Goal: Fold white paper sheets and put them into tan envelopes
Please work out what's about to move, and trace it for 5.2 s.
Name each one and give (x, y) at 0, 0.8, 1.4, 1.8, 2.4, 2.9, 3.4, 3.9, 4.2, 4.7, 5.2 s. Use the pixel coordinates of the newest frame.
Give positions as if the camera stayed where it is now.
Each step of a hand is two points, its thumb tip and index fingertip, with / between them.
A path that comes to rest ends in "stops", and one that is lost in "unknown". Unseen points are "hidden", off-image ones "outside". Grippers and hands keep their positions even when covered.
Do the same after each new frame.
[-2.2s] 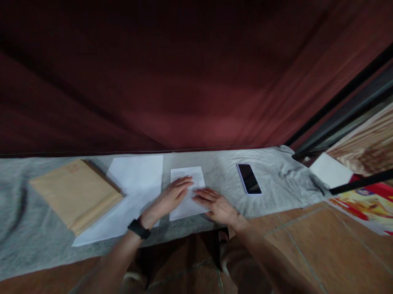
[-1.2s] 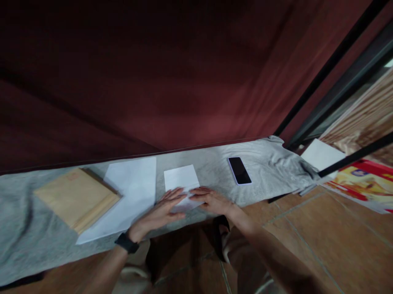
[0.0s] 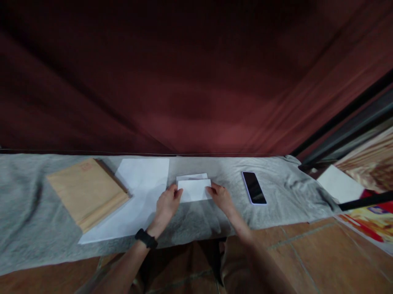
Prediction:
folded white paper sheet: (194, 188) (193, 186) (192, 186) (191, 186) (191, 186) (191, 185) (193, 185) (193, 185) (193, 184) (197, 175) (198, 195)
left hand: (180, 191)/(178, 195) (179, 186)/(178, 190) (178, 185)/(176, 186) (178, 185)/(175, 186) (178, 186)/(174, 184) (196, 190)/(192, 180) (194, 192)/(189, 179) (197, 192)/(189, 179) (197, 193)/(190, 179) (184, 178)/(175, 162) (180, 203)/(193, 194)
right hand: (208, 189)/(207, 191) (206, 183)/(209, 185) (206, 182)/(211, 181) (204, 181)/(205, 178) (193, 189)/(198, 178) (196, 189)/(197, 178) (206, 186)/(207, 176) (209, 184)/(209, 183) (204, 183)/(204, 187) (215, 177)/(212, 176) (218, 179)/(212, 178)

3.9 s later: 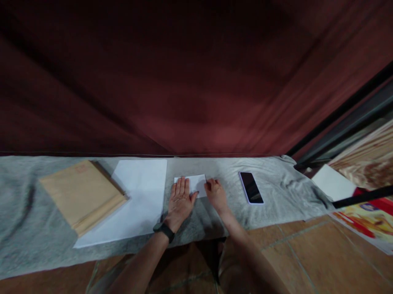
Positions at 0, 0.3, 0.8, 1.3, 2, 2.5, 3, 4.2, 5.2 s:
folded white paper sheet: (191, 186) (191, 185) (195, 176) (197, 196) (194, 195) (195, 197) (199, 197) (203, 188) (195, 194)
left hand: (195, 193)/(187, 181) (195, 193)/(188, 180) (182, 179)/(174, 163) (178, 204)/(191, 195) (198, 205)/(193, 189) (195, 205)/(189, 190) (192, 206)/(185, 190) (188, 187)/(192, 184) (188, 197)/(186, 196)
right hand: (207, 185)/(207, 183) (203, 184)/(203, 187) (213, 178)/(210, 177) (217, 180)/(210, 179) (193, 201)/(192, 189) (200, 199)/(202, 186) (210, 198)/(211, 186) (200, 198)/(196, 193) (209, 187)/(210, 178)

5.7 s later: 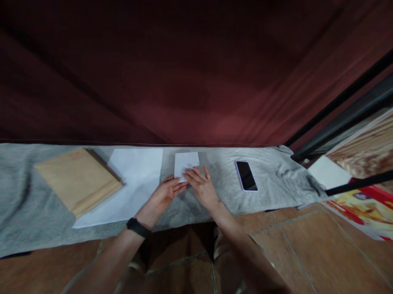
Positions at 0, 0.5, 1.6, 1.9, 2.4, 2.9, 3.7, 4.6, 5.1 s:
folded white paper sheet: (187, 166) (183, 171) (188, 185) (187, 185) (189, 185) (192, 185) (191, 185) (190, 183) (194, 167)
left hand: (179, 180)/(178, 175) (177, 184)/(171, 181) (192, 192)/(191, 179) (187, 194)/(189, 179) (186, 192)/(181, 178) (184, 192)/(179, 178) (184, 192)/(179, 179) (184, 190)/(178, 177) (180, 178)/(171, 168)
right hand: (193, 185)/(181, 177) (206, 175)/(204, 166) (202, 182)/(203, 175) (185, 189)/(187, 177) (195, 189)/(198, 176) (203, 188)/(205, 176) (199, 189)/(203, 176) (201, 183)/(201, 187) (206, 173)/(209, 175)

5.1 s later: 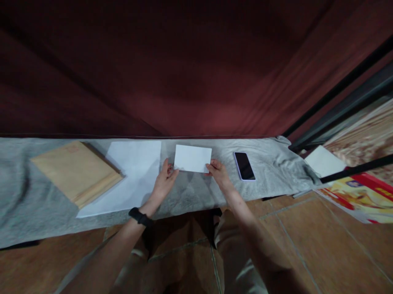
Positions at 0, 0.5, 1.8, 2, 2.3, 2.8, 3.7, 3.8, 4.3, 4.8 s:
folded white paper sheet: (193, 158) (191, 169) (193, 181) (193, 179) (192, 178) stops
left hand: (179, 169)/(169, 159) (181, 173)/(180, 172) (182, 193)/(196, 186) (183, 194)/(196, 185) (189, 198)/(195, 185) (189, 194)/(196, 186) (192, 185)/(193, 170) (193, 184)/(193, 171) (190, 184)/(191, 171) (186, 184)/(185, 171)
right hand: (204, 164)/(207, 166) (204, 167)/(203, 166) (213, 178)/(202, 177) (212, 174)/(200, 173) (195, 182)/(189, 175) (195, 182)/(193, 171) (200, 180)/(198, 169) (200, 180)/(199, 169) (188, 181)/(189, 169) (193, 181)/(195, 169)

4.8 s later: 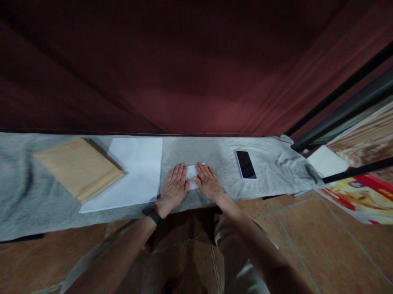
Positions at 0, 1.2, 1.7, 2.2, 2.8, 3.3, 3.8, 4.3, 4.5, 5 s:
folded white paper sheet: (191, 176) (190, 177) (192, 176) (197, 175) (195, 170) (194, 173) (194, 176) (192, 184) stops
tan envelope: (78, 167) (78, 167) (78, 167) (78, 167) (78, 167) (78, 167) (78, 167) (78, 167) (78, 167) (71, 172)
left hand: (187, 182)/(186, 169) (184, 182)/(178, 169) (197, 189)/(193, 173) (190, 181)/(188, 169) (179, 178)/(183, 179) (184, 185)/(190, 176) (191, 184)/(185, 170) (126, 167)/(119, 158) (100, 184)/(98, 180) (86, 194)/(89, 192)
right hand: (194, 179)/(196, 167) (197, 180)/(199, 167) (204, 175)/(204, 165) (204, 171)/(203, 172) (212, 166)/(206, 168) (189, 186)/(189, 172) (200, 182)/(201, 169) (205, 179)/(205, 168) stops

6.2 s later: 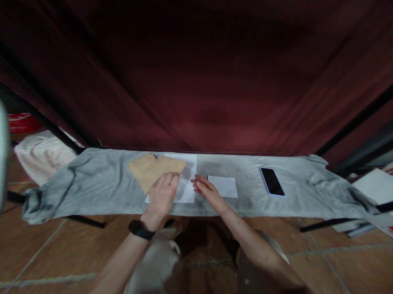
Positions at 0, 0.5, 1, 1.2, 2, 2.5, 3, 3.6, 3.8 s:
tan envelope: (160, 171) (206, 169) (220, 181) (224, 182) (214, 175) (211, 172) (217, 179) (214, 177) (207, 173)
left hand: (173, 184)/(176, 186) (213, 196)/(214, 174) (215, 203)/(215, 164) (218, 206)/(220, 164) (204, 187)/(213, 166) (201, 183)/(209, 163) (204, 189)/(217, 172) (203, 187)/(212, 169) (196, 182)/(203, 164)
right hand: (197, 182)/(193, 177) (219, 177)/(215, 174) (232, 185)/(228, 183) (235, 186)/(232, 182) (229, 174)/(230, 174) (231, 171)/(231, 170) (231, 186)/(227, 185) (228, 181)/(224, 184) (232, 172)/(227, 175)

